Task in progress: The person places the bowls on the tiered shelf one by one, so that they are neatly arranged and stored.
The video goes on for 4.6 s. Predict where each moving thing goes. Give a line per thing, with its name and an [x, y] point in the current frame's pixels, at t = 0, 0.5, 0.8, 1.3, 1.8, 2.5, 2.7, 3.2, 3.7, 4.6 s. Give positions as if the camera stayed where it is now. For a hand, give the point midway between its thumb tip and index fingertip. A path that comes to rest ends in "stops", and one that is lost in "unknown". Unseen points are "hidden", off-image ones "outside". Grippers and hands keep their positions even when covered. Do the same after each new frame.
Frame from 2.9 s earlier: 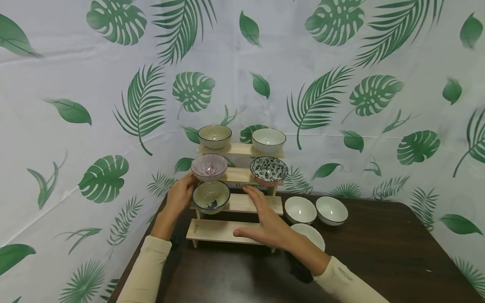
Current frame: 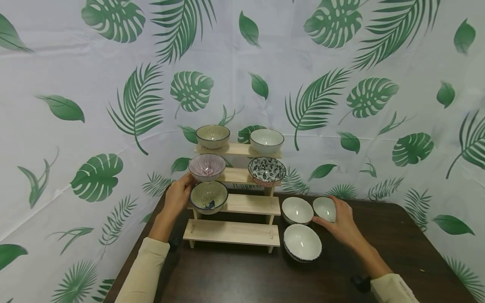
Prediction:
white bowl with dark rim: [328, 210] [328, 211] [328, 210] [328, 210] [332, 210] [325, 207] [322, 206] [315, 208] [307, 209] [292, 208]
right hand: [324, 206] [327, 208] [328, 208] [328, 206] [333, 206] [326, 203] [323, 203] [316, 202] [307, 203] [292, 203]

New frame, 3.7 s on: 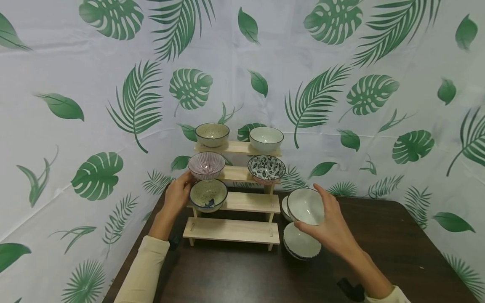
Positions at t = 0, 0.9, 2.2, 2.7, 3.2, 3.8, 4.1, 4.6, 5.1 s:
white bowl with dark rim: [307, 207] [292, 206] [276, 200] [274, 200] [271, 199] [269, 198] [267, 198] stops
right hand: [307, 200] [291, 201] [275, 197] [275, 195] [272, 200] [269, 203] [266, 201] [263, 201] [271, 202]

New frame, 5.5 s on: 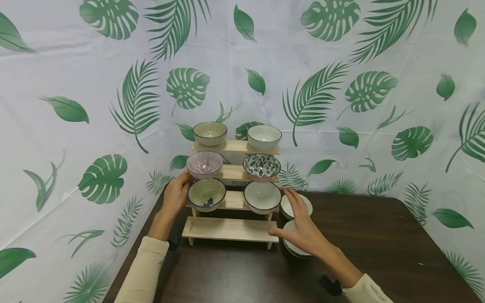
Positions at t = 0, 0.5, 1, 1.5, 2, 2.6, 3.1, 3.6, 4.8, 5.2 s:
white bowl with blue patterned exterior: [300, 239] [300, 239] [300, 239] [300, 239] [300, 240] [291, 243] [275, 243] [264, 241] [243, 238] [236, 233]
right hand: [279, 208] [288, 220] [294, 231] [298, 236] [298, 237] [289, 242] [273, 243] [262, 241] [242, 238] [235, 233]

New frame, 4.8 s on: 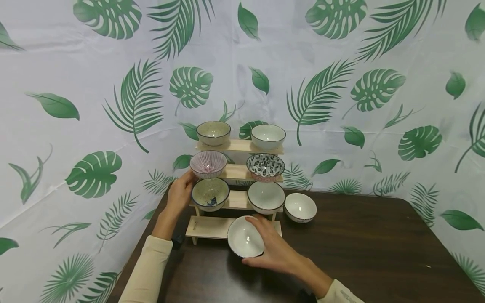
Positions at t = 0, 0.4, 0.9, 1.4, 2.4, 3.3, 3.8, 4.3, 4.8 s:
white bowl with blue patterned exterior: [247, 238] [240, 233] [235, 231] [230, 230] [223, 228] [219, 228] [216, 226] [213, 226] [209, 226]
right hand: [246, 238] [238, 234] [235, 230] [230, 227] [224, 227] [221, 228] [219, 229] [216, 229] [212, 229]

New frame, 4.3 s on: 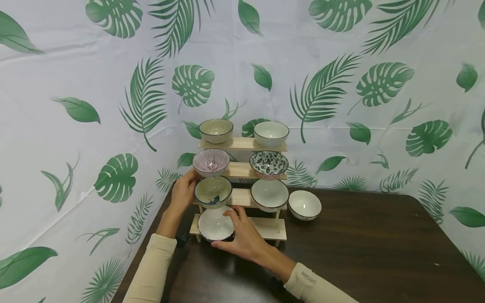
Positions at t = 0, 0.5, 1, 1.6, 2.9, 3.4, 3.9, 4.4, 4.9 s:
right hand: [220, 228] [215, 228] [217, 230] [228, 234] [273, 229] [291, 215] [301, 205] [303, 200] [301, 200]

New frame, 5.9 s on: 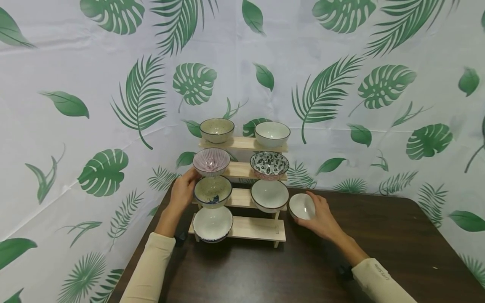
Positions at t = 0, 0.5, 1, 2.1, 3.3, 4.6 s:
white bowl with thin brown rim: [304, 208] [307, 213] [308, 221] [294, 235] [281, 230] [275, 228]
right hand: [303, 204] [306, 211] [306, 219] [292, 236] [283, 226] [278, 232]

